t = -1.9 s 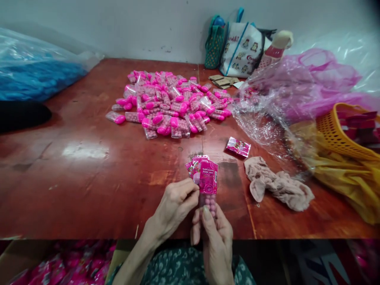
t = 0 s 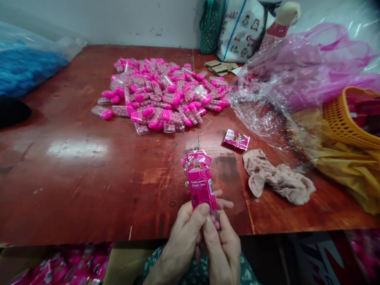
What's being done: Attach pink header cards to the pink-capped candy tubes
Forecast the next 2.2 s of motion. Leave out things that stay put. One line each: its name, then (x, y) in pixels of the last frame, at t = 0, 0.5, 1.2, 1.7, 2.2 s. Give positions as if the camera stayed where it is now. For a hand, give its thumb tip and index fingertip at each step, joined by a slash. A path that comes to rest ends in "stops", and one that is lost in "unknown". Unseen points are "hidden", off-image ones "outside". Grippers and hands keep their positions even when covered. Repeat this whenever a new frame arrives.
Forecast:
pink-capped candy tube: (209, 212) (198, 220) (200, 208) (200, 202) (192, 200)
pink printed header sleeve: (202, 188) (187, 191) (195, 186) (195, 190) (190, 195)
left hand: (205, 201)/(216, 195) (189, 200)/(206, 210) (202, 197)/(208, 212) (200, 193)/(211, 190) (196, 198)/(201, 184)
right hand: (205, 219)/(202, 207) (205, 216)/(196, 228) (200, 219)/(193, 205) (203, 208)/(189, 212) (197, 210)/(182, 212)

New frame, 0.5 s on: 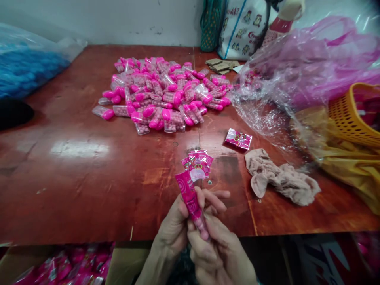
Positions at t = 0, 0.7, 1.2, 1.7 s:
pink-capped candy tube: (199, 222) (202, 209) (201, 203) (193, 201)
pink printed header sleeve: (188, 192) (196, 186) (196, 191) (191, 196)
left hand: (190, 202)/(207, 212) (204, 198)/(209, 214) (201, 194)/(213, 191) (197, 199)/(202, 185)
right hand: (207, 217)/(197, 230) (201, 220)/(194, 206) (204, 209)/(190, 213) (199, 212)/(183, 213)

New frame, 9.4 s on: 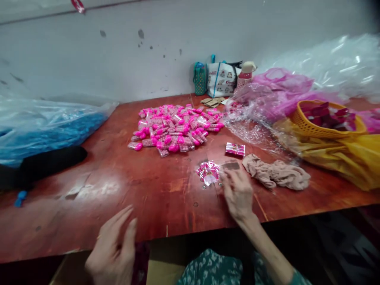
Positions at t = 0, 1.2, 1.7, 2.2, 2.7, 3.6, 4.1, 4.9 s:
pink printed header sleeve: hidden (213, 169) (217, 171) (216, 169) (210, 171) (206, 178) (205, 176) (197, 180)
right hand: (226, 175)/(226, 172) (227, 170)/(219, 173) (228, 168)/(222, 172) (218, 173)/(215, 182) (216, 174)/(213, 176) (217, 172)/(215, 187) (213, 174)/(211, 186) (206, 183)/(203, 185)

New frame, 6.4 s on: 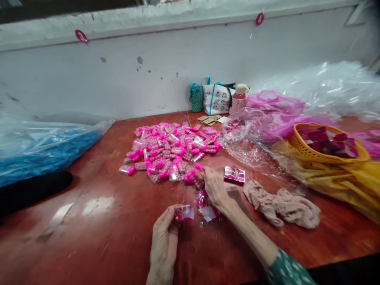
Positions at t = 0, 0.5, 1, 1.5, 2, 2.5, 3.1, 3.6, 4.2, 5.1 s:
pink printed header sleeve: (183, 212) (187, 207) (190, 211) (194, 211) (193, 209) (194, 210) (198, 205) (197, 199) (187, 199) (193, 198)
pink-capped candy tube: (199, 181) (209, 200) (212, 213) (213, 218) (216, 220) (217, 222) (218, 227) (215, 223) (202, 225) (206, 223)
pink-capped candy tube: (200, 169) (201, 177) stops
left hand: (176, 208)/(176, 206) (177, 204)/(178, 200) (182, 204)/(186, 202) (190, 205)/(189, 202) (204, 209)/(201, 205) (206, 211)/(199, 197) (216, 217)/(217, 209) (210, 216)/(218, 213) (194, 210)/(203, 210) (202, 218)/(210, 212)
right hand: (205, 175)/(201, 175) (215, 214)/(210, 208) (220, 224)/(211, 210) (217, 232)/(208, 214) (221, 235)/(214, 216) (220, 232)/(217, 212) (215, 239)/(216, 221) (212, 227)/(208, 220) (211, 242)/(207, 225) (209, 240)/(200, 233)

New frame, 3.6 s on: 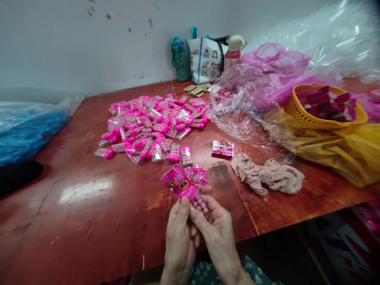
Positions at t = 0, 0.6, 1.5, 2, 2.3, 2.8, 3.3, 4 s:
pink printed header sleeve: (176, 180) (163, 182) (172, 180) (193, 181) (193, 179) (210, 184) (195, 179) (207, 179)
pink-capped candy tube: (195, 202) (181, 206) (186, 203) (190, 211) (189, 208) (194, 208) (190, 206) (201, 206)
left hand: (190, 196)/(200, 191) (171, 192)/(183, 191) (181, 199)/(192, 192) (195, 212)/(198, 208) (195, 209)/(197, 215) (201, 211)/(204, 213) (193, 203)/(197, 206) (202, 203)/(205, 200)
right hand: (191, 208)/(189, 199) (190, 221)/(188, 204) (188, 220)/(181, 212) (199, 191)/(195, 200) (195, 198)/(187, 200) (199, 195)/(197, 197) (196, 194)/(189, 203) (206, 183)/(189, 192)

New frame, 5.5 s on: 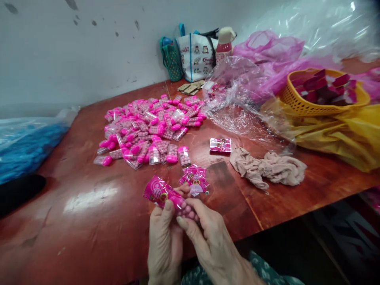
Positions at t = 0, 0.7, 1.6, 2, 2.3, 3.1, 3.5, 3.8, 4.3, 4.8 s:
pink printed header sleeve: (159, 193) (170, 187) (178, 181) (176, 181) (180, 182) (181, 183) (181, 184) (182, 184) (179, 181) (180, 181)
pink-capped candy tube: (184, 208) (184, 219) (190, 204) (188, 205) (190, 206) (192, 207) (193, 206) (193, 206) (190, 204) (190, 203)
left hand: (172, 197)/(179, 191) (177, 197)/(185, 206) (196, 206)/(195, 195) (195, 206)/(193, 201) (197, 207)/(195, 199) (198, 206)/(195, 196) (199, 203)/(193, 194) stops
right hand: (185, 217)/(179, 213) (196, 209)/(189, 207) (203, 199)/(196, 202) (203, 195)/(197, 195) (200, 199)/(195, 199) (197, 194)/(196, 196) (198, 195)/(195, 194) (199, 195)/(196, 192) (197, 195)/(194, 194) (203, 194)/(201, 198)

